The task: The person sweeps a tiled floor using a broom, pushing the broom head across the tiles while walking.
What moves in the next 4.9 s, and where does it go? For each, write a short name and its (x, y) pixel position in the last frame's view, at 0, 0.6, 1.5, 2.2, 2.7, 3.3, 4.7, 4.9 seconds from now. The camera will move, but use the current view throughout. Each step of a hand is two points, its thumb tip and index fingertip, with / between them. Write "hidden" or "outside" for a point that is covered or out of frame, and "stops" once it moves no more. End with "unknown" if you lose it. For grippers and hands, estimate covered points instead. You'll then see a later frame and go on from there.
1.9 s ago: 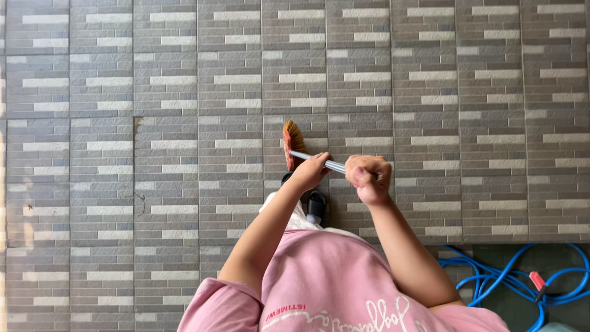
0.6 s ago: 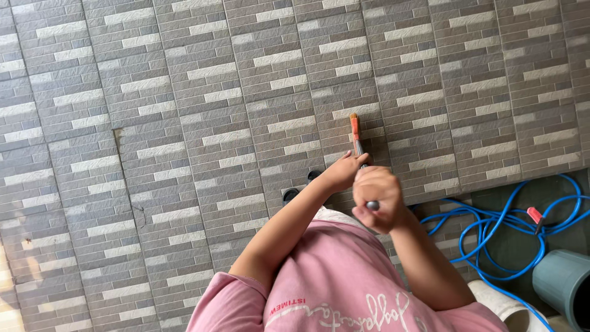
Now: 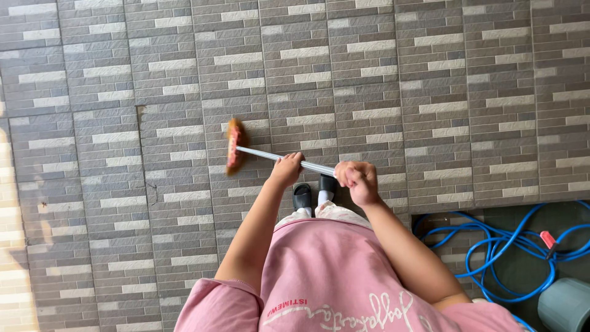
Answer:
broom with red head, orange bristles and silver handle: (260, 153) (367, 167) (285, 179) (356, 203) (333, 209) (385, 218) (354, 247) (302, 238)
left hand: (303, 168)/(301, 161) (392, 191)/(394, 180) (325, 191)/(332, 187) (378, 216)/(381, 207) (364, 209)/(366, 200) (402, 222)/(405, 213) (373, 249)/(378, 241) (337, 236)/(338, 229)
right hand: (350, 171)/(355, 185) (425, 236)/(418, 236) (410, 213)/(408, 225) (429, 262)/(432, 269) (438, 252)/(439, 268) (474, 285)/(467, 290) outside (402, 282)/(395, 289)

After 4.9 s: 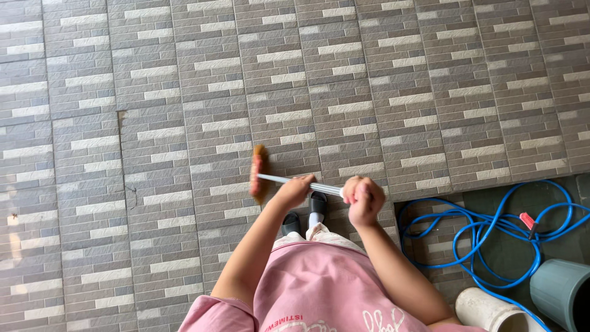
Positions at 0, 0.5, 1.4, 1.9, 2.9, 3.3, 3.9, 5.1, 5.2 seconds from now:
broom with red head, orange bristles and silver handle: (274, 178) (267, 185) (244, 201) (278, 205) (247, 217) (349, 221) (299, 226) (302, 253) (278, 254)
left hand: (312, 189)/(312, 182) (312, 185)/(318, 179) (279, 199)/(285, 195) (319, 207)/(326, 201) (285, 221)/(287, 219) (377, 228)/(382, 220) (326, 226)/(331, 217) (328, 251)/(334, 244) (304, 251)/(307, 248)
right hand: (364, 184)/(360, 198) (377, 192)/(379, 205) (319, 206)/(322, 220) (401, 225)/(396, 242) (348, 234)/(347, 254) (471, 282)/(457, 291) (399, 242)/(389, 256) (390, 299)/(391, 309) (357, 288)/(360, 297)

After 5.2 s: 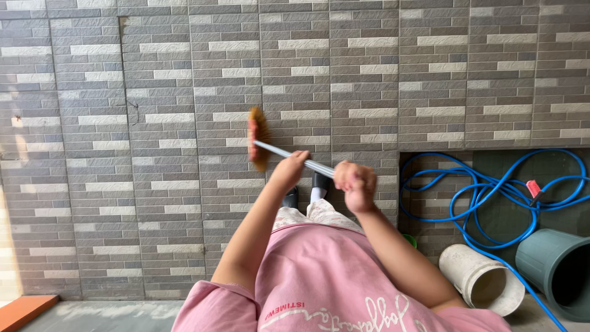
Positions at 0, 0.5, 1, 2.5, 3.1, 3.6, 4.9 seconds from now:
broom with red head, orange bristles and silver handle: (275, 150) (289, 153) (344, 162) (269, 198) (299, 213) (347, 222) (354, 216)
left hand: (302, 162)/(306, 160) (329, 167)/(338, 161) (355, 184)/(362, 176) (309, 207)/(314, 196) (346, 221)/(353, 212) (363, 229)/(372, 222) (359, 218)/(372, 208)
right hand: (354, 172)/(355, 187) (427, 186)/(413, 204) (366, 229)/(371, 231) (337, 259)/(337, 268) (438, 296)/(427, 296) (392, 313)/(392, 311) (398, 299)/(395, 295)

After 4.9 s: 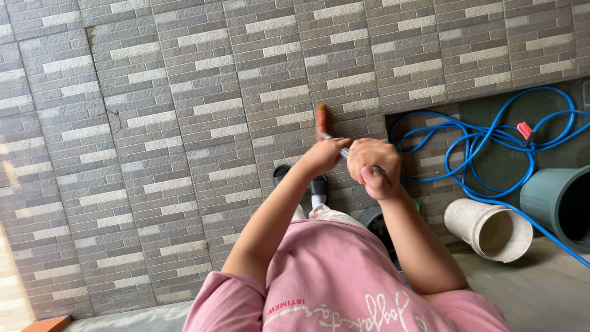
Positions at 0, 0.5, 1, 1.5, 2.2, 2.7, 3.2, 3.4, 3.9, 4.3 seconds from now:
broom with red head, orange bristles and silver handle: (326, 136) (241, 158) (356, 165) (292, 171) (286, 169) (245, 188) (160, 223) (153, 233) (203, 245) (142, 256)
left hand: (341, 155)/(352, 143) (286, 165)/(284, 160) (395, 169)/(395, 159) (329, 172)/(330, 165) (334, 175)/(338, 168) (298, 195)/(298, 185) (220, 201)/(215, 194) (217, 198)/(211, 192) (242, 195)/(237, 194) (193, 208)/(184, 205)
right hand: (362, 170)/(366, 181) (345, 163)/(342, 185) (501, 196)/(477, 209) (387, 184)/(384, 199) (392, 198)/(385, 216) (297, 223)/(310, 230) (222, 206)/(233, 215) (226, 180)/(242, 197) (201, 206)/(220, 198) (138, 261)/(161, 247)

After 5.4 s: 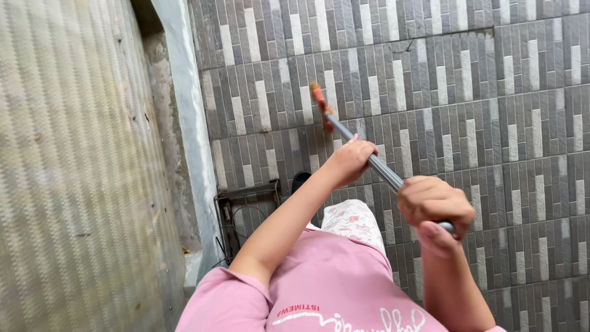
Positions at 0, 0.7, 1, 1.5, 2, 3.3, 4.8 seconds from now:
broom with red head, orange bristles and silver handle: (340, 127) (329, 141) (417, 108) (489, 201) (459, 123) (401, 129) (449, 82)
left hand: (370, 161)/(375, 153) (347, 165)/(352, 157) (420, 147)/(430, 138) (468, 242)/(473, 236) (406, 162)/(415, 163) (366, 168)/(371, 170) (396, 138)/(404, 134)
right hand: (418, 223)/(422, 227) (409, 172)/(418, 185) (513, 191)/(508, 202) outside (524, 185)/(497, 197) (412, 208)/(398, 213) (461, 179)/(446, 184)

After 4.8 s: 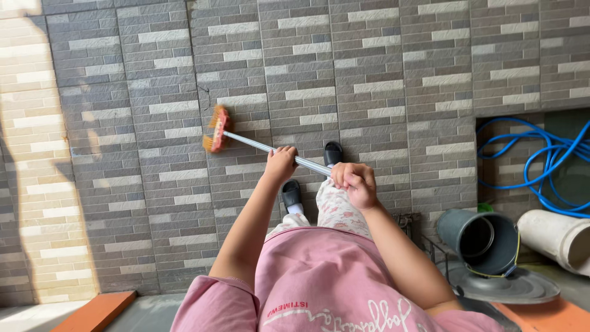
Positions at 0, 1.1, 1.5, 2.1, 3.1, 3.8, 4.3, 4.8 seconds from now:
broom with red head, orange bristles and silver handle: (249, 142) (271, 98) (339, 73) (340, 69) outside (261, 19) outside (251, 6)
left hand: (300, 164)/(296, 156) (312, 121)/(309, 114) (377, 104)/(375, 93) (370, 102)/(368, 93) (408, 54)/(412, 43) (315, 58)/(312, 49) (402, 26)/(404, 11) (296, 50)/(297, 46)
right hand: (349, 176)/(353, 186) (376, 101)/(375, 115) (491, 51)/(485, 78) (443, 61)/(449, 80) outside outside/(385, 15) outside outside

